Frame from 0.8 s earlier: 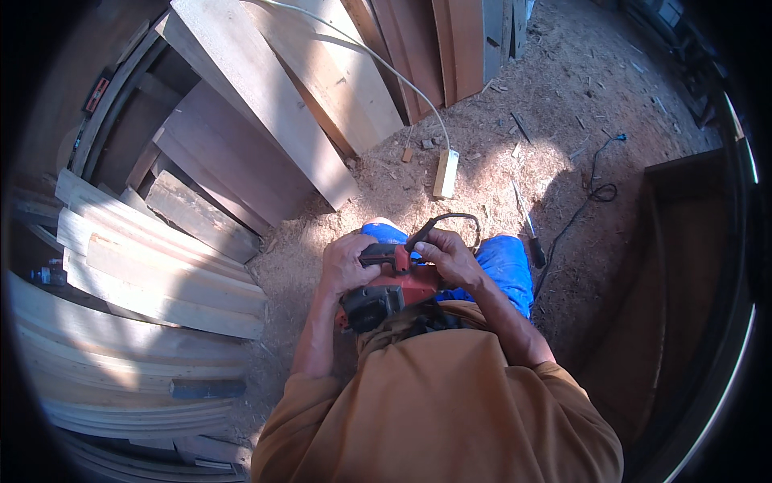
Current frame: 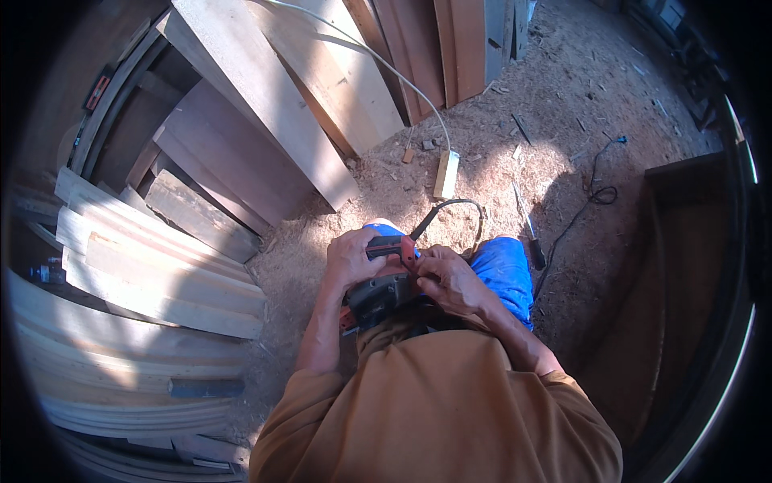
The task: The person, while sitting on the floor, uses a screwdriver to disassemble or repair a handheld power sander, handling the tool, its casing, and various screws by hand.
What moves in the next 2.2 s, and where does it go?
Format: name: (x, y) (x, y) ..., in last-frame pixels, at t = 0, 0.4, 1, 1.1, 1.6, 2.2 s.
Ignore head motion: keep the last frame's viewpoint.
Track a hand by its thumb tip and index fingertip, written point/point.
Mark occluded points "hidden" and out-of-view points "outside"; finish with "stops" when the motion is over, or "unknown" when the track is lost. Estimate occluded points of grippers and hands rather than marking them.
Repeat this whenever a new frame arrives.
red and black power sander with cord: (386, 284) (388, 283) (392, 283) (394, 284) (394, 284) (399, 275)
right hand: (424, 282)/(424, 277) (432, 275)/(434, 272) (436, 274)/(438, 271) (436, 274)/(438, 270) (437, 275)/(434, 267) (499, 281)/(518, 265)

